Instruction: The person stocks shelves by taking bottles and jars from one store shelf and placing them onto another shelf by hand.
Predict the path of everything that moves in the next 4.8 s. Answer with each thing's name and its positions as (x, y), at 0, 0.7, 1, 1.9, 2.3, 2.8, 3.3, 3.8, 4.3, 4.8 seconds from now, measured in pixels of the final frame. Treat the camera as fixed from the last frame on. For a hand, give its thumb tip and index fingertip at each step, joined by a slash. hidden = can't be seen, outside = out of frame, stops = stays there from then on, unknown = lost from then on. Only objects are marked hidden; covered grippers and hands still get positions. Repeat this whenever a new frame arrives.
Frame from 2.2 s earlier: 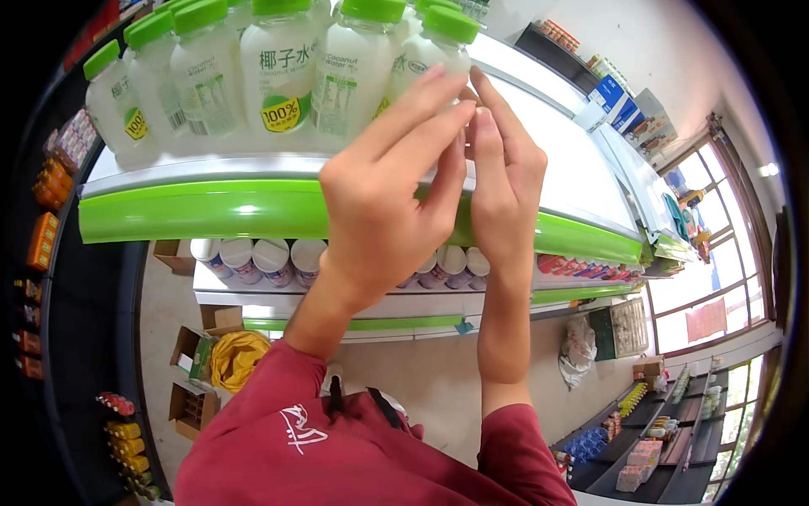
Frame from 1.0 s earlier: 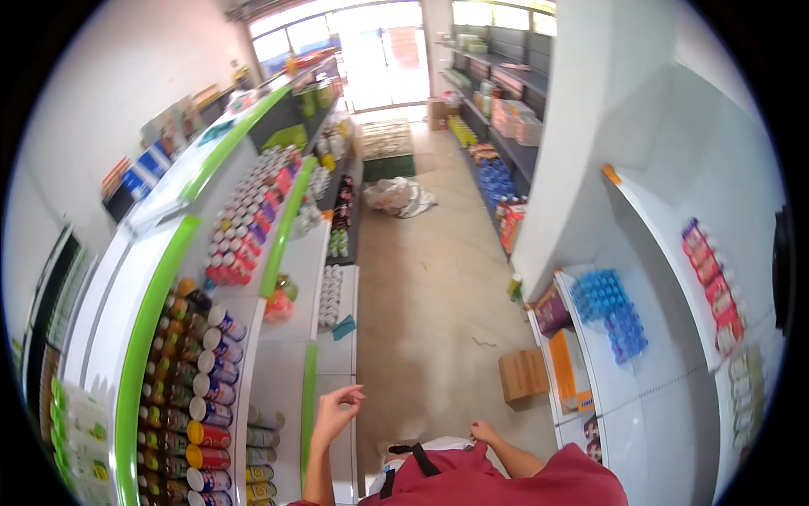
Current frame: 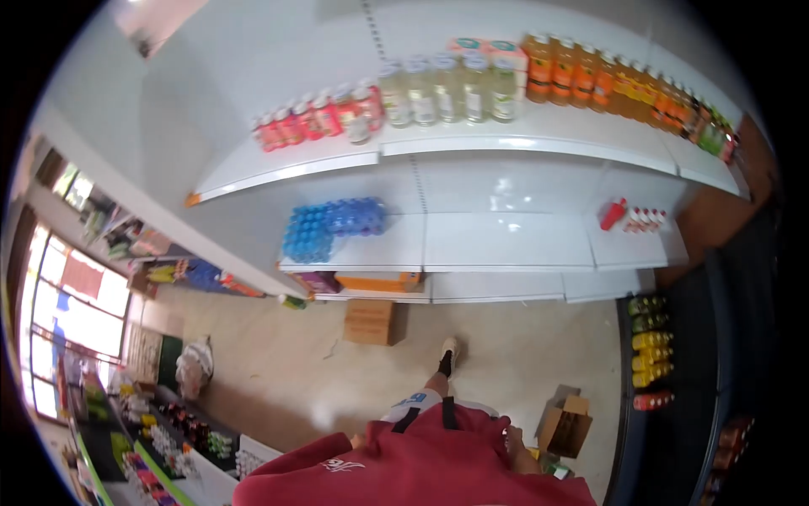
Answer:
green-capped coconut water bottle: hidden hidden hidden (506, 69) (519, 75) (574, 96) (638, 119) (619, 116) (541, 132) (323, 385)
left hand: (370, 433)/(368, 436) (467, 295)/(471, 291) (520, 235)/(525, 229) (559, 104)/(538, 84) (553, 103)/(540, 83) (565, 104)/(564, 88) (633, 108)/(620, 98) (613, 109)/(598, 93) (553, 140)/(511, 109) (336, 393)/(277, 370)
right hand: (506, 426)/(503, 429) (515, 277)/(513, 279) (524, 195)/(518, 195) (507, 72)/(502, 62) (520, 76)/(520, 67) (578, 93)/(579, 87) (635, 121)/(637, 107) (623, 123)/(615, 102) (556, 135)/(520, 120) (340, 382)/(299, 368)

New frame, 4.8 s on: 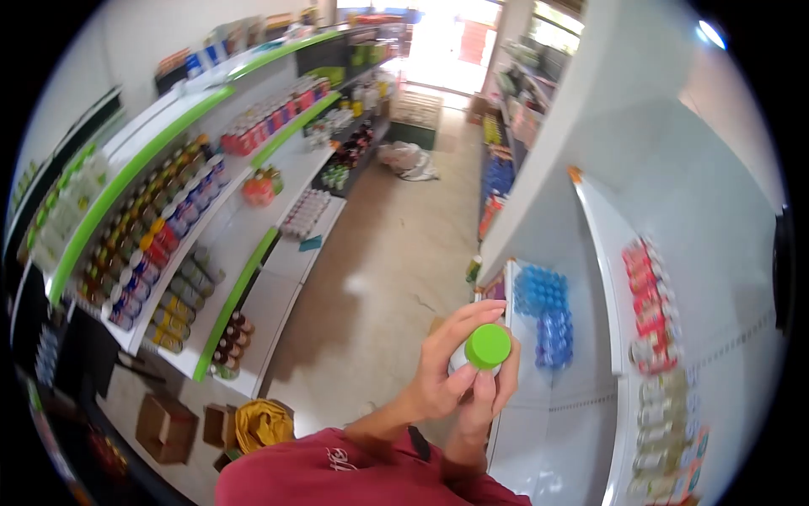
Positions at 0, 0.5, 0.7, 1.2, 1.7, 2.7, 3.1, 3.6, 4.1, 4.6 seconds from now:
green-capped coconut water bottle: (478, 353) (265, 249) (234, 229) (247, 138) (178, 116) (112, 145) (108, 145) (105, 146) (102, 150) (99, 151)
left hand: (474, 366)/(494, 312) (258, 255)/(253, 215) (231, 231)/(224, 201) (248, 138)/(240, 125) (176, 114)/(169, 108) (113, 136)/(101, 145) (113, 139)/(101, 144) (118, 147)/(96, 148) (121, 148)/(96, 147) (114, 144)/(100, 140)
right hand: (483, 371)/(487, 327) (276, 253)/(272, 235) (245, 227)/(239, 220) (254, 136)/(243, 141) (180, 111)/(171, 114) (106, 133)/(103, 143) (106, 138)/(105, 141) (104, 141)/(105, 144) (107, 152)/(101, 148) (107, 145)/(104, 137)

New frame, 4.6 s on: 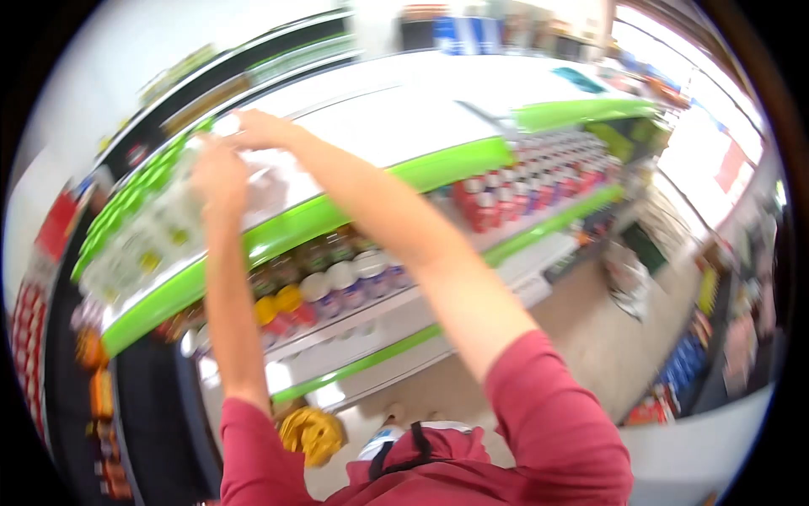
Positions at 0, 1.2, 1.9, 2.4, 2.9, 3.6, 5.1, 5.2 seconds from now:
left hand: (234, 151)/(208, 133) (384, 434)/(381, 438) outside/(392, 500) outside outside unknown
right hand: (227, 140)/(234, 114) outside outside outside outside unknown

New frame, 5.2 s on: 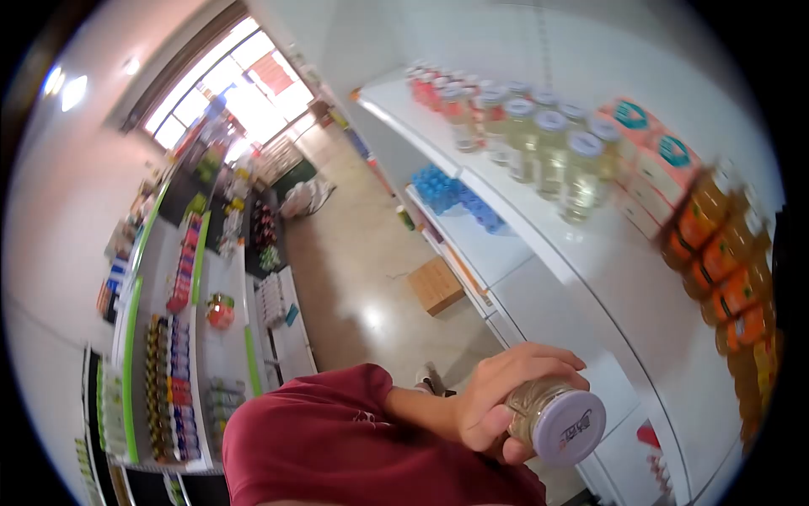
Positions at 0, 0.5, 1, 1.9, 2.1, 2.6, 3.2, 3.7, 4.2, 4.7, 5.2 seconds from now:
glass jar with white lid: (552, 419) (285, 350) (194, 336) (162, 273) (125, 285) (94, 339) (110, 356) stops
left hand: (516, 422)/(564, 371) (200, 364)/(221, 323) (144, 358)/(144, 347) (145, 281)/(143, 278) (124, 294)/(122, 292) (86, 345)/(91, 342) (95, 351)/(103, 354) (102, 349)/(95, 351) (102, 353)/(95, 356) (76, 311)/(72, 308) (102, 293)/(93, 279)
right hand: (492, 385)/(529, 337) (294, 330)/(310, 307) (221, 320)/(229, 309) (176, 292)/(179, 296) (132, 294)/(133, 300) (90, 336)/(92, 344) (102, 352)/(104, 360) (111, 359)/(108, 361) (111, 360)/(111, 359) (111, 340)/(108, 336) (117, 315)/(121, 313)

